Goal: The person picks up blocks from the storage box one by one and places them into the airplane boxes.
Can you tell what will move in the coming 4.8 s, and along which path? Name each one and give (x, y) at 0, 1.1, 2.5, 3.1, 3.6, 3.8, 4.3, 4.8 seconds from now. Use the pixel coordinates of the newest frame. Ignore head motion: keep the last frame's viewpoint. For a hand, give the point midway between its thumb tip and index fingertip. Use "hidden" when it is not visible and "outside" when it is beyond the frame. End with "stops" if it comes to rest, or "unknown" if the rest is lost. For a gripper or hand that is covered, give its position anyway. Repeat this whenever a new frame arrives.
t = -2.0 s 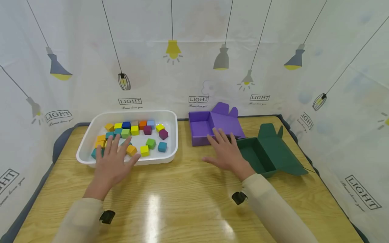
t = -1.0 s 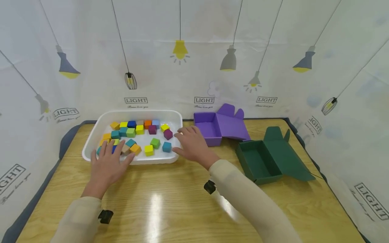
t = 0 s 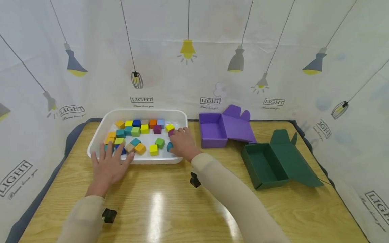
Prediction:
teal block: (170, 146) (173, 133) (205, 122) (201, 123) (199, 120) (199, 119) (202, 127) (202, 127)
left hand: (132, 147) (128, 146) (120, 141) unknown
right hand: (173, 145) (177, 134) (207, 124) (206, 124) (205, 122) (203, 122) (203, 126) (206, 139)

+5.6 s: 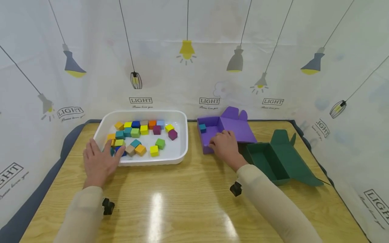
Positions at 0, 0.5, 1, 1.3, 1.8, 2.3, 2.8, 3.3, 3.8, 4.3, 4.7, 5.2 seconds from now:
magenta block: (173, 134) (173, 134) (173, 134) (173, 134) (174, 136) (174, 137) (174, 138) (173, 136) (187, 118) (210, 118) (212, 124) (209, 130)
right hand: (209, 144) (209, 146) (196, 134) (180, 134) (176, 134) (176, 134) (176, 136) (175, 135) (188, 118) (210, 118) (213, 126) (211, 129)

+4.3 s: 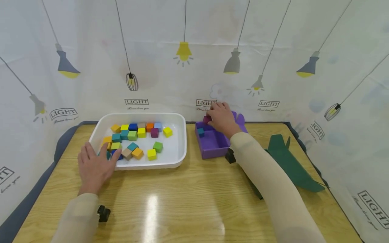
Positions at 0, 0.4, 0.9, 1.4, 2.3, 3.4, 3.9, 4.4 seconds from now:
magenta block: (207, 119) (208, 126) (206, 131) (206, 131) hidden (206, 132) stops
right hand: (207, 120) (210, 128) (208, 131) (207, 131) (181, 129) (161, 145) stops

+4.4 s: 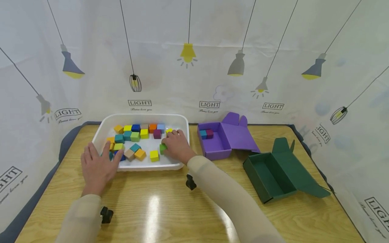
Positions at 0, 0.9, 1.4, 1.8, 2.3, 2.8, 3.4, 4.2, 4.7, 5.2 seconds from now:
green block: (163, 148) (181, 126) (207, 121) (215, 126) (214, 131) stops
right hand: (165, 146) (183, 126) (207, 122) (215, 127) (217, 129) (217, 130) (209, 127) (165, 143) (156, 153) (156, 154)

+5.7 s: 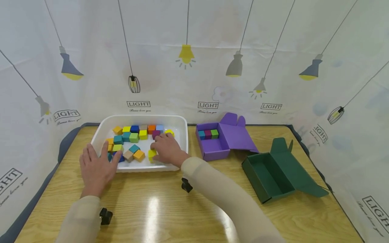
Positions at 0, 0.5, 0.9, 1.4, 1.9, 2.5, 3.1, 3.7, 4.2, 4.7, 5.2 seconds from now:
yellow block: (152, 156) (162, 144) (184, 132) (204, 130) (206, 138) (203, 140) stops
right hand: (155, 153) (164, 144) (186, 131) (205, 130) (206, 138) (205, 139) (205, 137) (203, 134) (191, 132) (182, 137) (172, 145)

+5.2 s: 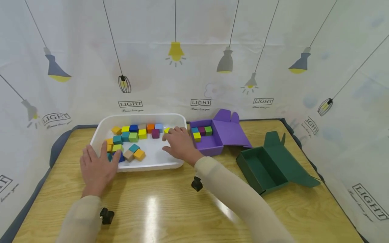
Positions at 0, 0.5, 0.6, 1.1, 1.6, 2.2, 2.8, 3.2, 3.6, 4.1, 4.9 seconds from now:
orange block: (139, 155) (139, 155) (139, 155) (137, 153) (137, 153) (141, 153) (155, 142) (173, 128) (191, 121) (203, 129) (203, 135)
right hand: (165, 143) (150, 151) (148, 152) (143, 153) (143, 153) (146, 151) (158, 141) (174, 129) (192, 123) (204, 130) (204, 136)

